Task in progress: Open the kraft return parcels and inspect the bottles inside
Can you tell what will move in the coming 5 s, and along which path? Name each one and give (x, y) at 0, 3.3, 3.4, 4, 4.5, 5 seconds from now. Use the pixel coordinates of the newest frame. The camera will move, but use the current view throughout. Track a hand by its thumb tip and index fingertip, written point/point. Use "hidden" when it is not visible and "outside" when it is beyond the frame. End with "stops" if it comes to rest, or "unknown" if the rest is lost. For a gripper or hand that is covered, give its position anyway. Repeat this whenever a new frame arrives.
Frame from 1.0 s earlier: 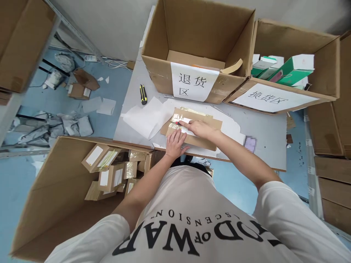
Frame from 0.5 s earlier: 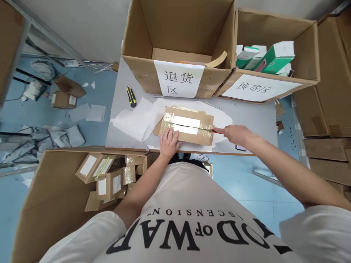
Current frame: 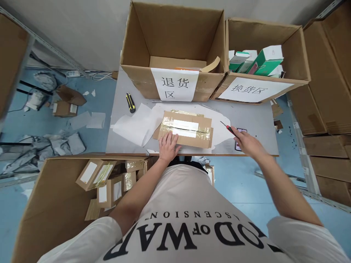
red and black utility knife: (231, 131) (223, 139) stops
left hand: (181, 146)/(177, 135) (233, 163)/(231, 165) (232, 158)/(230, 160) (197, 138)/(199, 139) (190, 136)/(188, 130) (135, 170)/(126, 161)
right hand: (235, 139)/(230, 129) (251, 210)/(244, 198) (249, 192)/(245, 185) (233, 145)/(239, 142) (227, 134)/(233, 127) (191, 130)/(194, 116)

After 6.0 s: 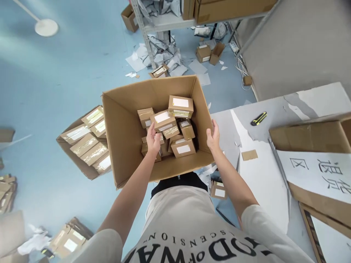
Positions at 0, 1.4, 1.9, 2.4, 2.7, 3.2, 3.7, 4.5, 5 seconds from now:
small kraft parcel with white labels: (181, 107) (179, 104) (208, 132) (263, 183) (284, 214) (270, 202) (262, 198) (276, 209) (269, 206)
left hand: (159, 133)/(155, 123) (164, 108)/(167, 104) (171, 141)/(179, 124) (238, 178)/(240, 159) (269, 207)/(266, 185) (256, 196)/(258, 182) (243, 187)/(247, 178) (274, 193)/(258, 188) (268, 191)/(256, 185)
right hand: (209, 130)/(214, 120) (192, 109)/(194, 106) (228, 156)/(232, 141) (271, 217)/(275, 203) (289, 246)/(289, 233) (272, 228)/(272, 221) (252, 218)/(263, 220) (288, 229)/(271, 226) (279, 224)/(265, 220)

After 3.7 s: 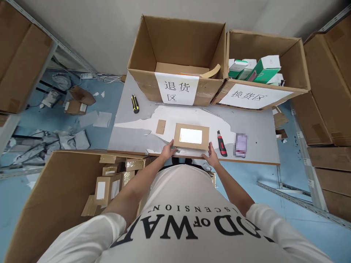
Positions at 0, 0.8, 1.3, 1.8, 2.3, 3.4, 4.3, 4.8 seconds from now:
left hand: (177, 149)/(175, 140) (177, 135)/(175, 141) (178, 136)/(177, 139) (177, 149)/(176, 140) (177, 145)/(178, 140) unknown
right hand: (201, 153)/(210, 141) (208, 136)/(208, 143) (207, 138)/(207, 143) (204, 151)/(207, 141) (205, 148)/(204, 145) (210, 146)/(208, 142) (209, 140)/(209, 146) (207, 138)/(206, 145)

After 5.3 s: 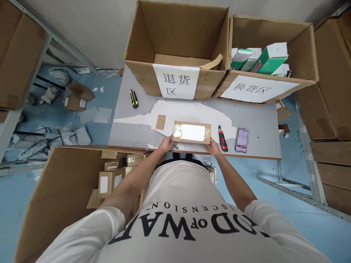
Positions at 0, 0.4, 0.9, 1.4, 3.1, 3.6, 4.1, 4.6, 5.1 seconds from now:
red and black utility knife: (222, 139) (222, 139) (222, 139) (222, 139) (222, 134) (207, 132) (180, 128) (204, 129) (234, 129)
left hand: (176, 142)/(176, 136) (176, 139)/(177, 136) (178, 129)/(175, 137) (173, 139)/(173, 134) (181, 134)/(177, 132) (188, 148)/(187, 135) (187, 147)/(188, 135) (186, 146)/(187, 135) (189, 145)/(188, 133)
right hand: (204, 145)/(204, 137) (205, 142)/(203, 136) (205, 133)/(206, 140) (208, 141)/(207, 136) (218, 138)/(223, 134) unknown

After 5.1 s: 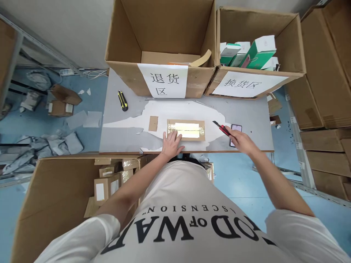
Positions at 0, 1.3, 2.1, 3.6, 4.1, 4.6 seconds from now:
red and black utility knife: (225, 131) (216, 149) (210, 138) (204, 146) (210, 136) (206, 117)
left hand: (184, 146)/(181, 134) (188, 142)/(183, 122) (173, 121)/(172, 121) (178, 109)/(177, 107) (174, 114)/(172, 112) (169, 136)/(167, 135)
right hand: (228, 137)/(222, 127) (218, 151)/(213, 143) (210, 137)/(210, 137) (203, 146)/(203, 143) (209, 134)/(209, 133) (203, 116)/(203, 115)

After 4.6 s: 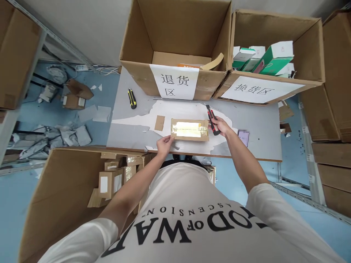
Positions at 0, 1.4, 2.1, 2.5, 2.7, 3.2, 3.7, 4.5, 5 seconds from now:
red and black utility knife: (213, 121) (218, 140) (223, 147) (231, 146) (226, 138) (217, 134) (210, 145) stops
left hand: (174, 137)/(172, 136) (189, 144)/(188, 120) (189, 142)/(188, 120) (190, 143)/(189, 120) (190, 144)/(189, 125) (191, 152)/(189, 136) (191, 155)/(189, 136) (172, 143)/(176, 124) (173, 139)/(176, 126)
right hand: (210, 119)/(210, 118) (213, 144)/(215, 134) (217, 154)/(214, 143) (229, 149)/(233, 139) (221, 143)/(226, 135) (214, 131)/(220, 122) (195, 125)/(192, 123) (189, 141)/(188, 130) (192, 152)/(187, 143)

